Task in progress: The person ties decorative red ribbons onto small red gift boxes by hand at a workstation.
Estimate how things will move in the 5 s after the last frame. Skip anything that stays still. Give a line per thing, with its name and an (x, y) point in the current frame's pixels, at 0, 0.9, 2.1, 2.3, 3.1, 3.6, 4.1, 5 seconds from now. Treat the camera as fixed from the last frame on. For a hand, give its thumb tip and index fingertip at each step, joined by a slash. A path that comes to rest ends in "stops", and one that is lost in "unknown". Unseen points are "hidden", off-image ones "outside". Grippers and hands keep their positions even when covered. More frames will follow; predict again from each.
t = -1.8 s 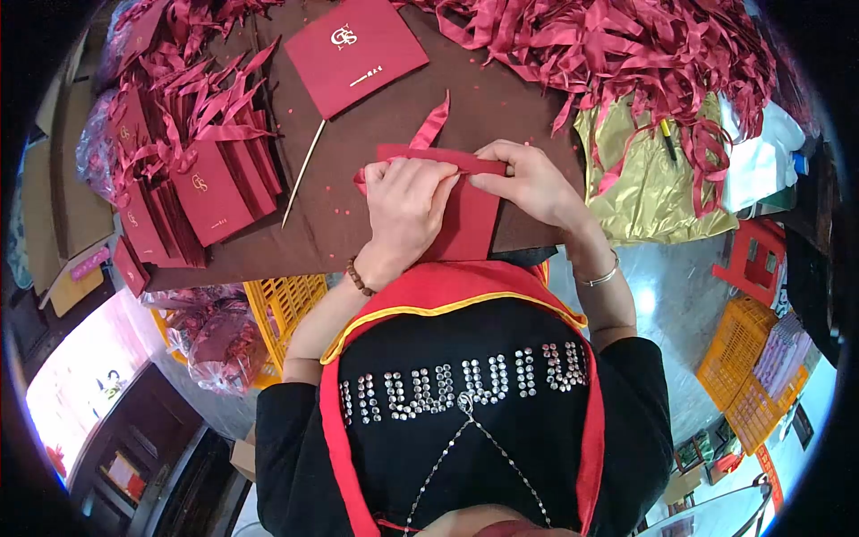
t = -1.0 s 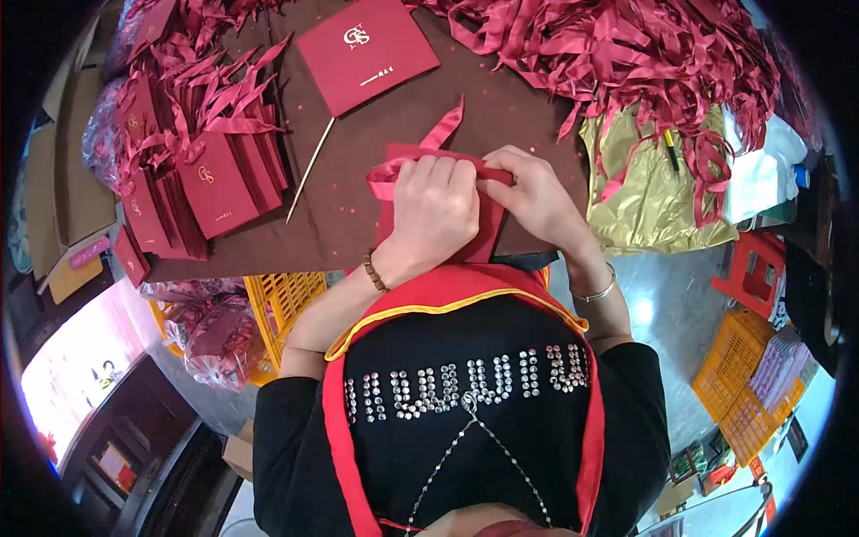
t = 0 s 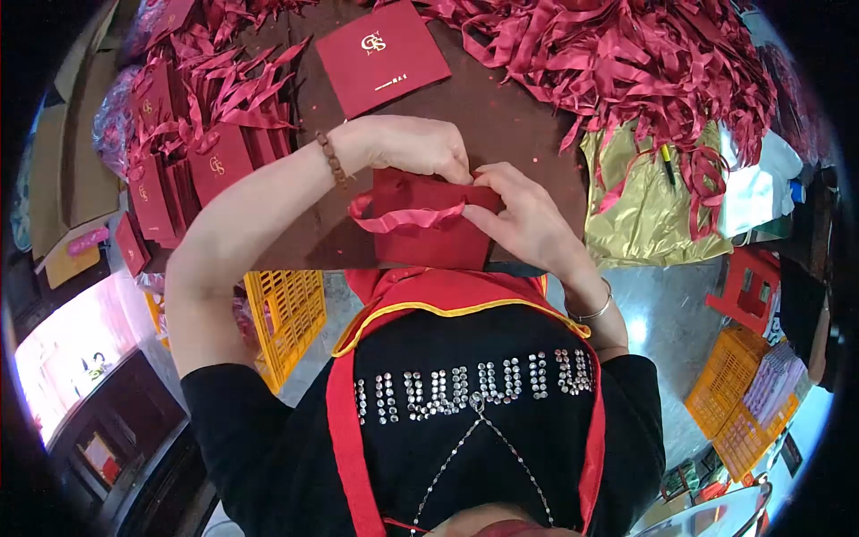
red paper gift bag with gold logo: (432, 226) (416, 231) (463, 178) (474, 190) stops
red satin ribbon: (403, 217) (469, 178) (507, 137) (507, 142) (446, 105) stops
red satin ribbon: hidden hidden hidden hidden hidden (561, 99) (558, 113) (544, 92)
left hand: (463, 183)/(451, 188) (497, 69)/(498, 84) (412, 185)/(391, 142) (429, 206)/(404, 153) (434, 217)/(441, 204) (560, 94)/(554, 82) (547, 121)/(551, 101) (536, 87)/(543, 72)
right hand: (473, 211)/(478, 183) (461, 231)/(463, 218) (550, 152)/(555, 128) (601, 125)/(608, 112) (626, 85)/(632, 80) (560, 126)/(558, 115) (572, 100)/(573, 91) (540, 99)/(547, 85)

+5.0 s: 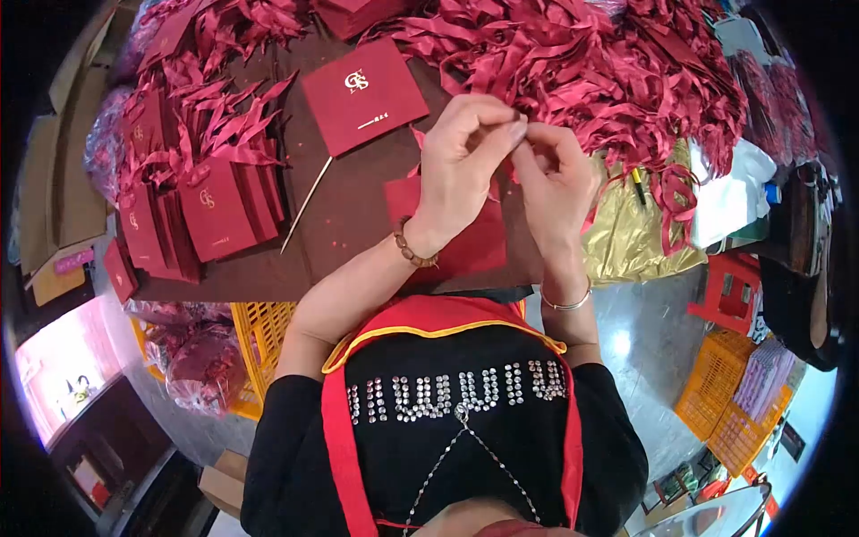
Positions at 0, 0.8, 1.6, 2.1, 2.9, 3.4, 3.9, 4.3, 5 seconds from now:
red paper gift bag with gold logo: (450, 226) (445, 223) (449, 245) (448, 247) (448, 249) (451, 252) (451, 251) (454, 252) (442, 260)
red satin ribbon: (419, 140) (420, 147) (423, 157) (427, 156) (427, 158) (433, 160) (433, 159) (435, 158) (437, 176)
red satin ribbon: (515, 134) (366, 277) (330, 244) (336, 246) (341, 247) (343, 247) (344, 248) (347, 246) (360, 251)
left hand: (508, 130)/(515, 116) (359, 193)/(360, 184) (400, 214)/(401, 205) (410, 212)/(410, 206) (416, 225)/(419, 217) (423, 233)/(427, 222) (421, 230)/(426, 219) (425, 221)/(424, 212) (417, 218)/(418, 224)
right hand: (512, 141)/(518, 127) (441, 173)/(433, 160) (436, 205)/(436, 190) (441, 210)/(437, 199) (439, 219)/(432, 203) (445, 221)/(436, 209) (443, 222)/(431, 206) (442, 217)/(430, 200) (441, 238)/(436, 217)

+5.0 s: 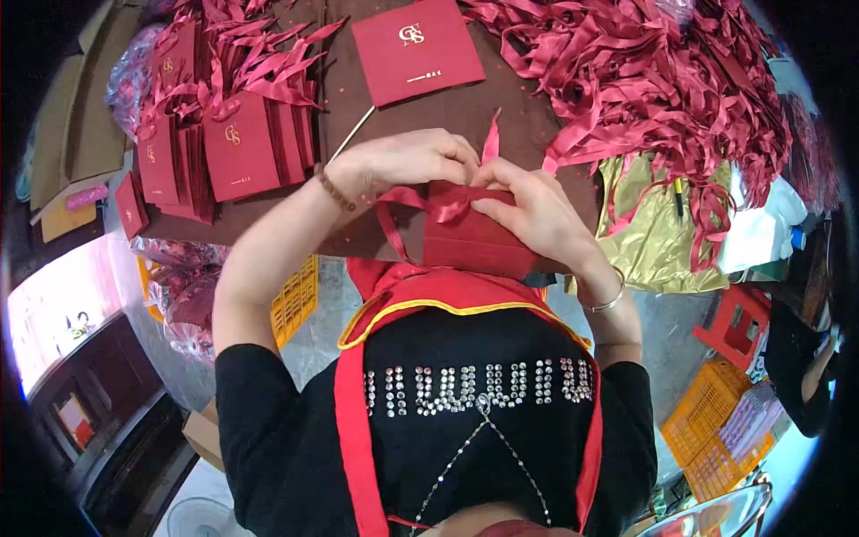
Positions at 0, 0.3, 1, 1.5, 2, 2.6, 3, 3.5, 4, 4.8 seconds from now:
red satin ribbon: (491, 141) (498, 143) (499, 141) (492, 147) (495, 144) (498, 146) (501, 147) (502, 146) stops
red satin ribbon: (393, 208) (394, 208) (441, 209) (427, 209) (397, 220) (393, 244) (410, 164) (434, 181) (448, 177) (437, 169)
left hand: (460, 183)/(458, 189) (476, 179)/(470, 186) (440, 132)/(436, 119) (432, 179)/(441, 159) (388, 231)/(382, 174) (362, 285)/(393, 259) (392, 180)/(407, 157) (416, 155)/(430, 154) (481, 203)/(494, 188) (505, 194)/(505, 189)
right hand: (483, 207)/(481, 184) (483, 213)/(476, 193) (479, 193)/(477, 168) (509, 204)/(509, 171) (511, 205)/(516, 170) (513, 201)/(515, 176) (516, 202)/(524, 180) (528, 189)/(521, 186) (526, 189)/(516, 187) (526, 204)/(524, 195)

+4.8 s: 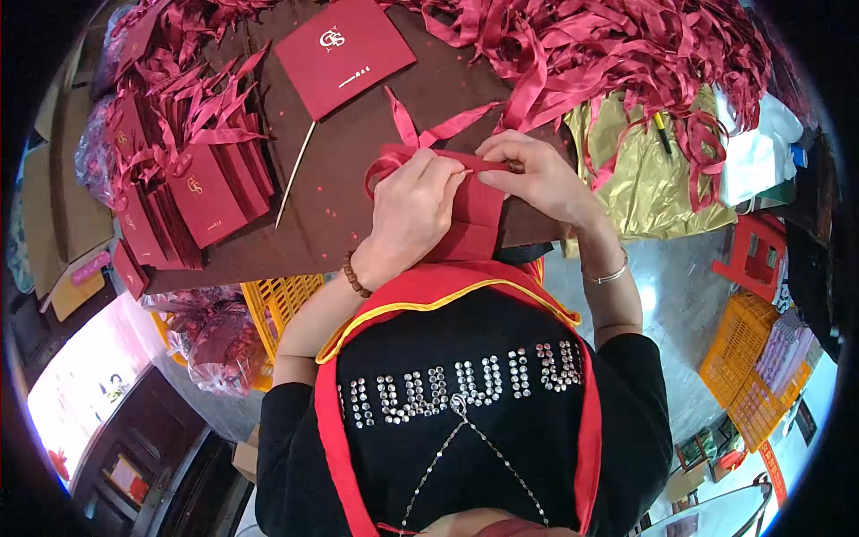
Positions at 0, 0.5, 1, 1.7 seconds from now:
red paper gift bag with gold logo: (447, 205) (445, 204) (441, 202) (417, 225)
red satin ribbon: (380, 169) (378, 168) (381, 183) (392, 231)
left hand: (458, 176)/(456, 170) (461, 176)/(456, 176) (454, 192)/(452, 187) (446, 167)/(439, 172)
right hand: (485, 180)/(484, 170) (485, 181)/(482, 166) (484, 181)/(483, 169) (459, 206)/(463, 179)

